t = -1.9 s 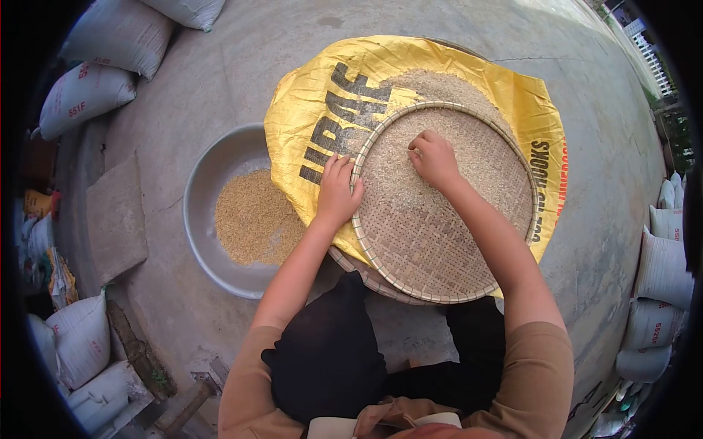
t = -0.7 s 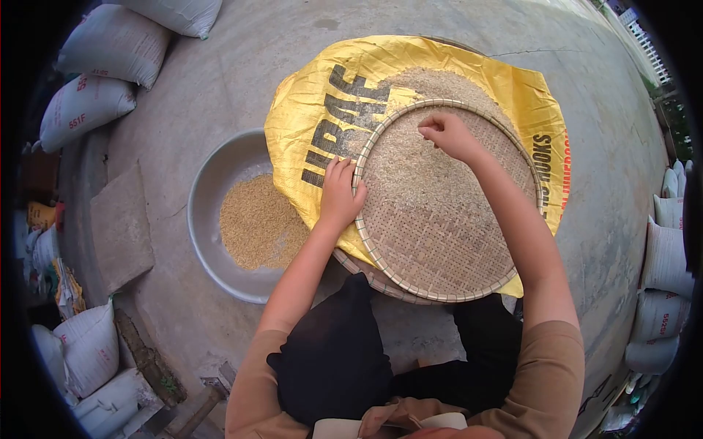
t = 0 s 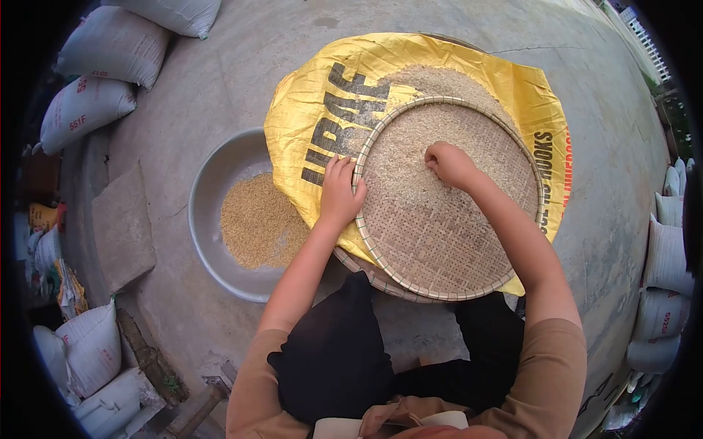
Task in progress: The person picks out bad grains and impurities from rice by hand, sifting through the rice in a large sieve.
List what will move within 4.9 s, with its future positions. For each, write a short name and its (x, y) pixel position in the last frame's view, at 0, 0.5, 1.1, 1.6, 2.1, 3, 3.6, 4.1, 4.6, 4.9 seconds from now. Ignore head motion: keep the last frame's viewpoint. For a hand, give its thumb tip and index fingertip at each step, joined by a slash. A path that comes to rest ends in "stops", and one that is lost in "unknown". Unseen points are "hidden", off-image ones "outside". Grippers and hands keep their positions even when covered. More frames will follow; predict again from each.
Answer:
layer of pale rice grains: (443, 168) (443, 168) (443, 168) (443, 168) (443, 168) (443, 168) (443, 168) (443, 168) (456, 166) (453, 179)
left hand: (360, 181)/(353, 164) (362, 181)/(354, 164) (362, 180)/(353, 164) (296, 179)/(293, 168) (343, 208)/(341, 200) (344, 224)/(341, 219) (328, 219)/(324, 216) (321, 205)/(320, 198) (438, 171)/(436, 141) (446, 257)/(468, 237)
right hand: (430, 165)/(431, 163) (370, 140)/(364, 143) (408, 168)/(413, 164) (328, 155)/(314, 146) (512, 210)/(508, 207) (507, 220)/(505, 217) stops

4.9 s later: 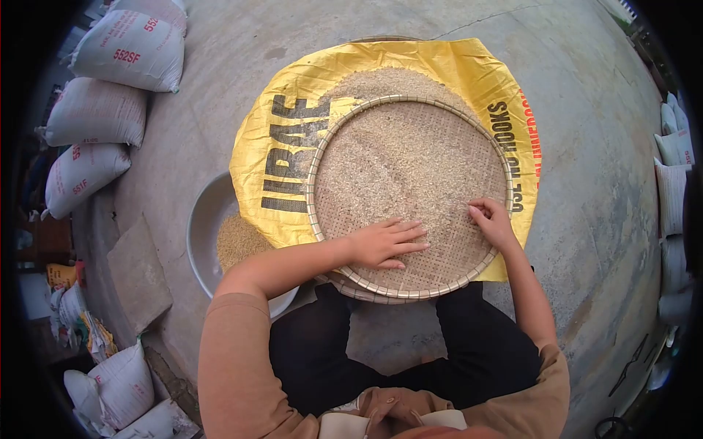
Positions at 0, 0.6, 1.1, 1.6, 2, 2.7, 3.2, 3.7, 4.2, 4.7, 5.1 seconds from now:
left hand: (405, 256)/(425, 232) (423, 196)/(424, 164) (360, 239)/(370, 222) (392, 201)/(393, 196) (393, 199)/(393, 194) (270, 226)/(262, 211) (386, 245)/(391, 234) (387, 239)/(387, 234) (254, 224)/(246, 214) (363, 247)/(366, 236) (370, 260)/(371, 250)

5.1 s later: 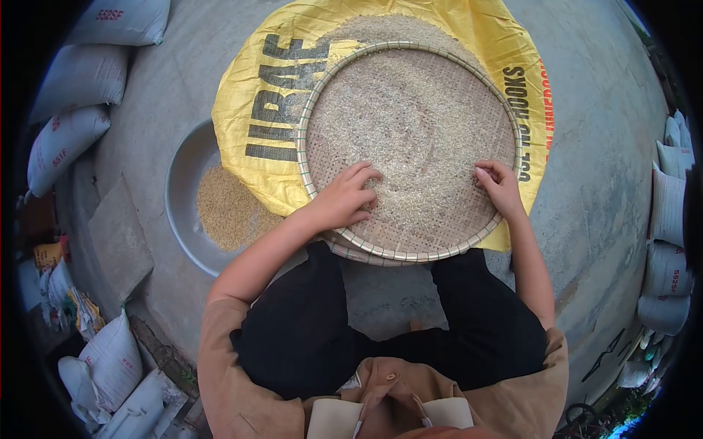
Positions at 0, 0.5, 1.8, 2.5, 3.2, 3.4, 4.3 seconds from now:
left hand: (367, 217)/(368, 206) (375, 209)/(375, 202) (355, 171)/(357, 157) (363, 190)/(362, 185) (376, 178)/(374, 172) (373, 175)/(371, 168) (371, 172)/(368, 168)

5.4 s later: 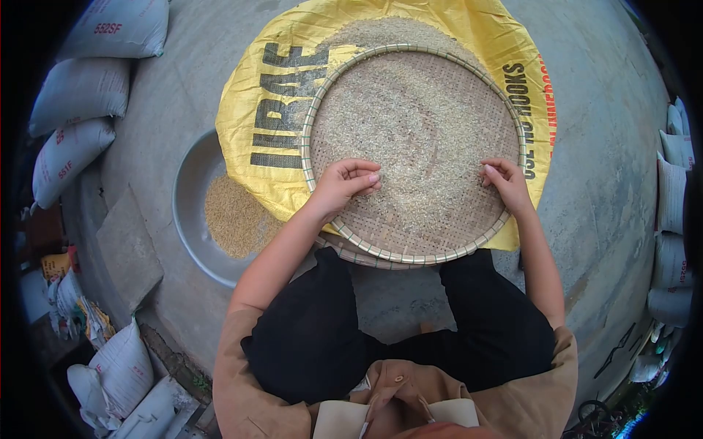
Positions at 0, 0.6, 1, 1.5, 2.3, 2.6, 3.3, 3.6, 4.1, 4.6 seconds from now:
left hand: (373, 175)/(376, 165) (372, 175)/(379, 177) (364, 175)/(370, 178) (262, 190)/(258, 192) (354, 178)/(352, 173) (343, 176)/(340, 171) (326, 182)/(325, 170) (243, 174)/(238, 169) (358, 194)/(353, 189) (353, 191)/(350, 184)

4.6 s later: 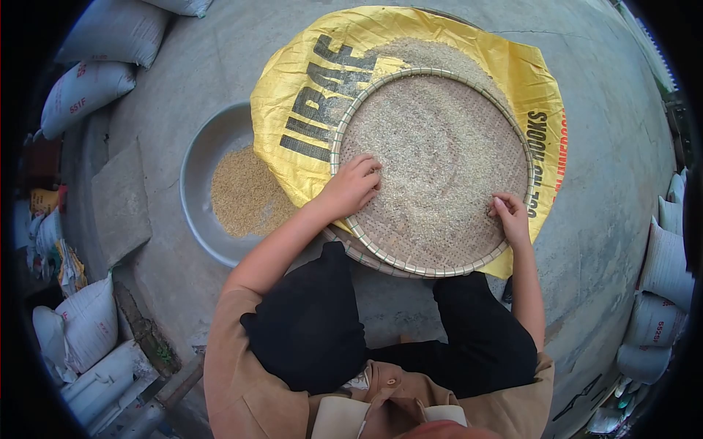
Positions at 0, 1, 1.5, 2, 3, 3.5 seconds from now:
left hand: (374, 194)/(374, 187) (368, 183)/(369, 171) (380, 178)/(376, 174) (309, 170)/(305, 161) (415, 200)/(416, 195) (399, 175)/(406, 176)

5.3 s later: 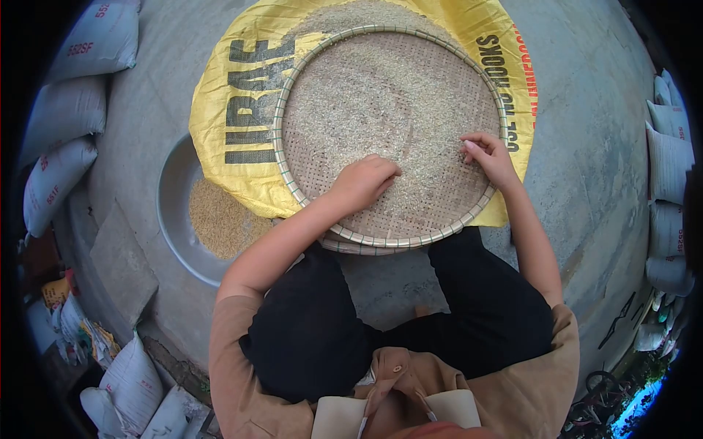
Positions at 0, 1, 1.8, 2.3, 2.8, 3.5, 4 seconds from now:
left hand: (393, 182)/(396, 171) (389, 183)/(398, 169) (387, 183)/(397, 169) (386, 176)/(392, 159) (347, 163)/(357, 151) (223, 184)/(207, 181) (234, 172)/(222, 162)
right hand: (466, 145)/(461, 140) (465, 147)/(461, 140) (465, 146)/(461, 139) (465, 146)/(461, 140) (465, 145)/(461, 139) (433, 198)/(430, 188) (413, 202)/(419, 196)

